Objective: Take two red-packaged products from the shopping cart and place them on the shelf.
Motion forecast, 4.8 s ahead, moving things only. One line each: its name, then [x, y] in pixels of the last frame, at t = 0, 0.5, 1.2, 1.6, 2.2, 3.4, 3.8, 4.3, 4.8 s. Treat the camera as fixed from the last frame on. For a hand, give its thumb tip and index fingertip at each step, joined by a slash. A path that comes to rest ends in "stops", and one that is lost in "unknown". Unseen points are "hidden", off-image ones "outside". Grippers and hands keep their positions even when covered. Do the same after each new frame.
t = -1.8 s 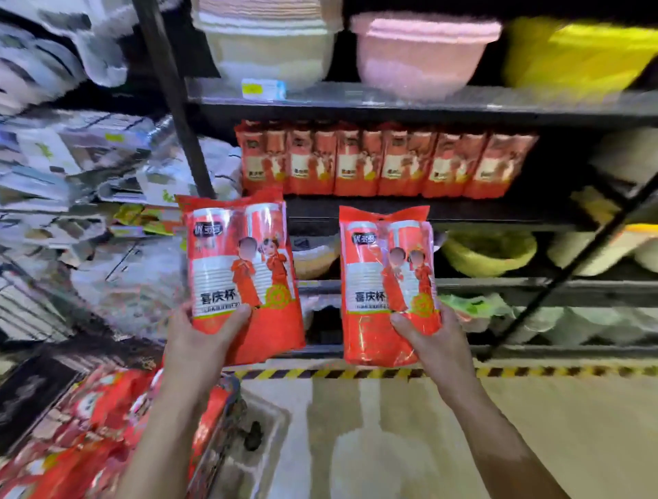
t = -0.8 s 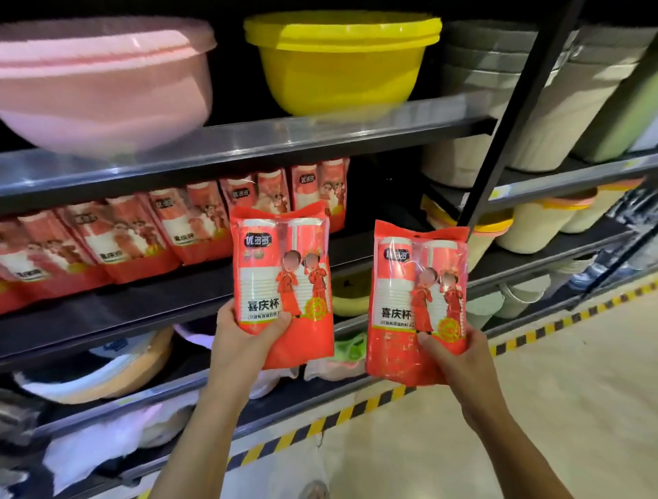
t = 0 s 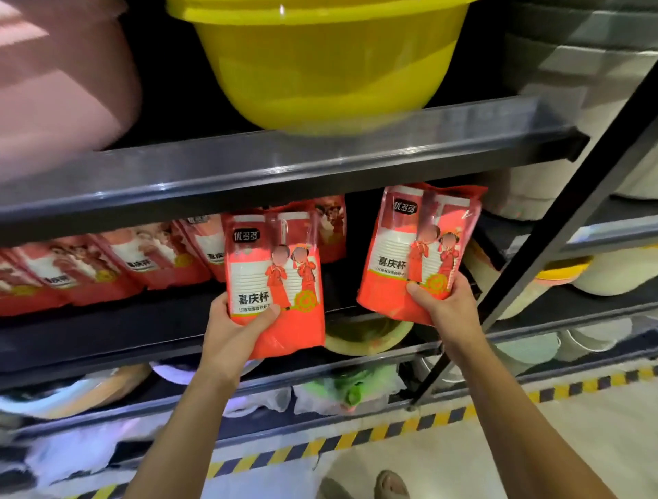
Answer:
red pack of paper cups: [419, 252] [394, 206] [366, 170] [369, 172] hidden hidden hidden hidden hidden
red pack of paper cups: [276, 283] [290, 260] [284, 252] [293, 246] [390, 224] [378, 190] [377, 203] [377, 203] hidden
left hand: [276, 309]/[246, 292] [294, 285]/[264, 275] [294, 285]/[264, 273] [305, 280]/[274, 266] [352, 275]/[328, 269] [342, 289]/[315, 279] [325, 318]/[304, 297] outside outside
right hand: [409, 286]/[429, 267] [389, 229]/[411, 208] [362, 194]/[378, 173] [374, 193]/[389, 188] [388, 254]/[394, 231] [378, 210]/[396, 186] [394, 285]/[407, 265] [347, 454]/[350, 397] outside

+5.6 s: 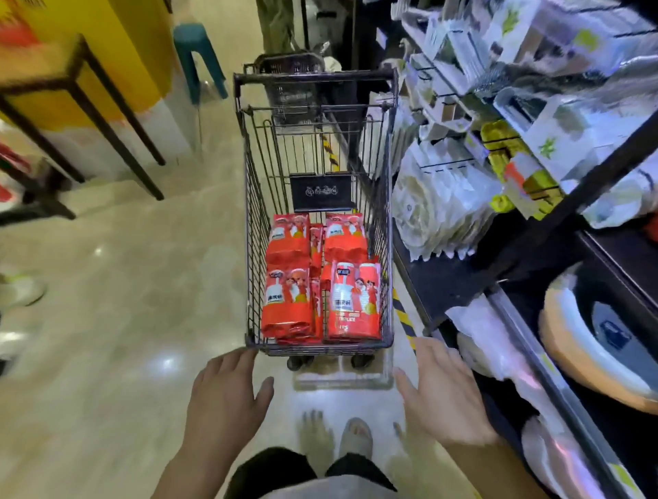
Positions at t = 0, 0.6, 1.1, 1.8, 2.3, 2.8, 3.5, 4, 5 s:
red pack of paper cups: [287, 302] [287, 302] [287, 296] [292, 303] [293, 292] [281, 260] [428, 285] [636, 351] outside
red pack of paper cups: [353, 300] [353, 300] [355, 296] [348, 302] [347, 300] [367, 291] [567, 463] outside outside
left hand: [269, 384]/[252, 356] [289, 298]/[271, 291] [300, 302]/[264, 297] [308, 303]/[279, 314] [304, 294]/[287, 302] [284, 275]/[270, 269] [415, 331]/[416, 302] [654, 410]/[613, 348] outside
right hand: [398, 362]/[410, 339] [345, 286]/[374, 283] [347, 301]/[383, 300] [336, 307]/[368, 307] [339, 302]/[369, 301] [347, 295]/[376, 294] [535, 481]/outside outside outside

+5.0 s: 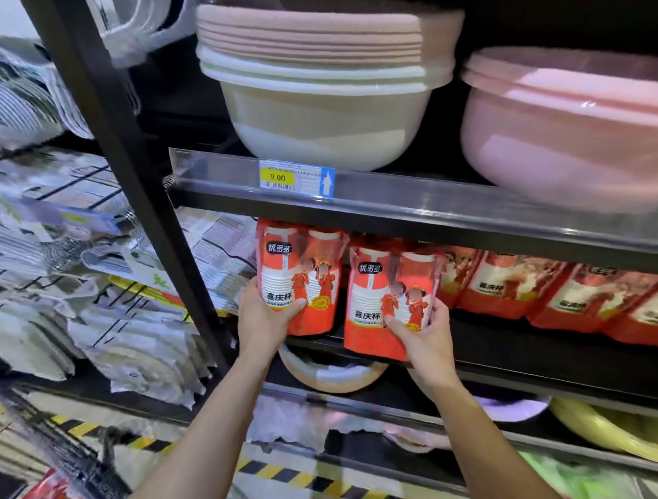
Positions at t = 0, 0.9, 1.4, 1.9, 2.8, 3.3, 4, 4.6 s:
red pack of paper cups: [298, 278] [285, 269] stops
red pack of paper cups: [392, 300] [367, 280] [365, 279] [358, 275] stops
left hand: [305, 301]/[278, 281] [286, 289]/[257, 266] [282, 295]/[249, 268] [283, 389]/[260, 360] outside outside outside outside
right hand: [385, 320]/[416, 296] [355, 300]/[379, 299] [357, 302]/[389, 299] [390, 377]/[407, 354] outside outside outside outside

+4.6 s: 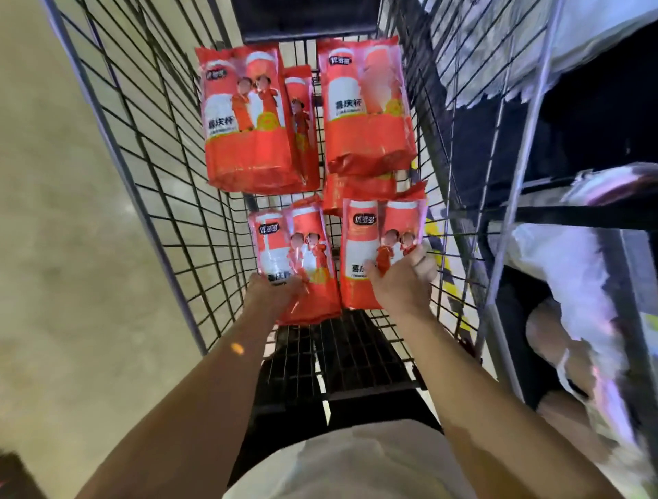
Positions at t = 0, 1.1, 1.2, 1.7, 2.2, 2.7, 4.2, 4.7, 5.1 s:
red pack of paper cups: [295, 262] [288, 274] [287, 291] outside hidden outside outside outside outside
red pack of paper cups: [380, 247] [399, 273] [423, 294] outside outside outside outside outside outside
left hand: [303, 277]/[279, 280] [309, 295]/[259, 281] [306, 318]/[255, 293] outside outside outside outside outside outside
right hand: [366, 259]/[422, 247] [395, 293]/[444, 279] [417, 325]/[472, 303] outside outside outside outside outside outside

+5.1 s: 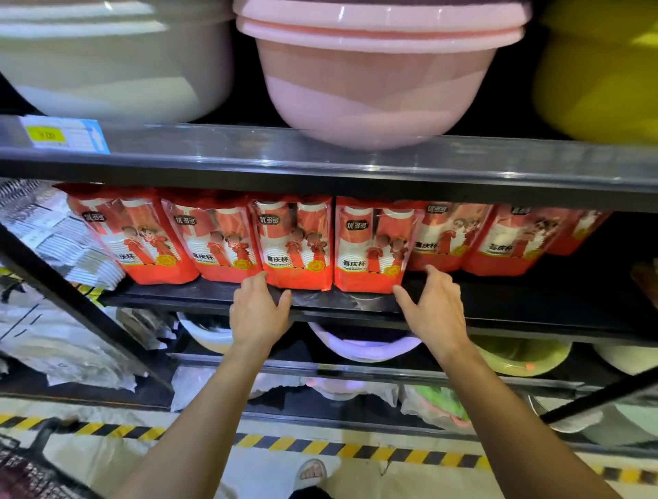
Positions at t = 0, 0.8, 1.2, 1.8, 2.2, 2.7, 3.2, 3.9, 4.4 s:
left hand: [288, 290]/[268, 279] outside outside outside outside outside outside outside outside
right hand: [396, 285]/[428, 268] outside outside outside outside outside outside outside outside

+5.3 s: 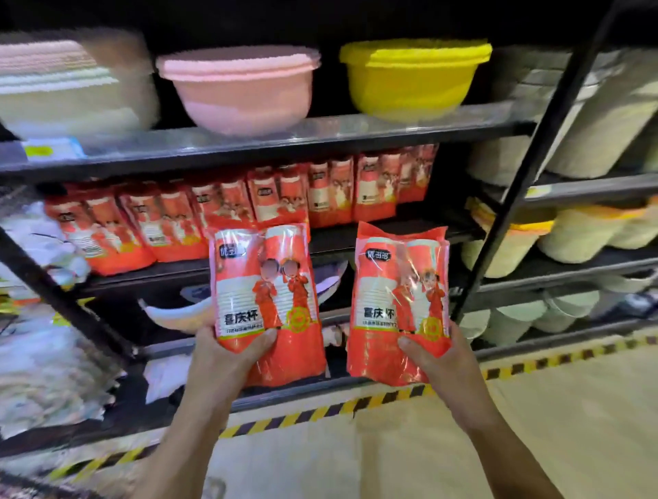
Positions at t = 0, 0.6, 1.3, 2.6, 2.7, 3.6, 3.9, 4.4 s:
red pack of paper cups: [267, 306] [361, 238] [362, 217] [384, 205] [396, 204] [431, 195] stops
red pack of paper cups: [399, 306] [458, 249] [446, 203] [432, 176] [432, 176] hidden hidden hidden
left hand: [273, 335]/[238, 317] [369, 255]/[341, 247] [370, 225]/[344, 219] [397, 213]/[366, 212] [407, 214]/[377, 211] [383, 236]/[358, 231] [384, 236]/[359, 230] [385, 250]/[365, 243]
right hand: [399, 339]/[422, 313] [460, 270]/[477, 266] [446, 222]/[459, 217] [426, 200]/[430, 201] [420, 205]/[417, 204] [433, 206]/[436, 192] [432, 207]/[438, 193] [445, 210]/[458, 203]

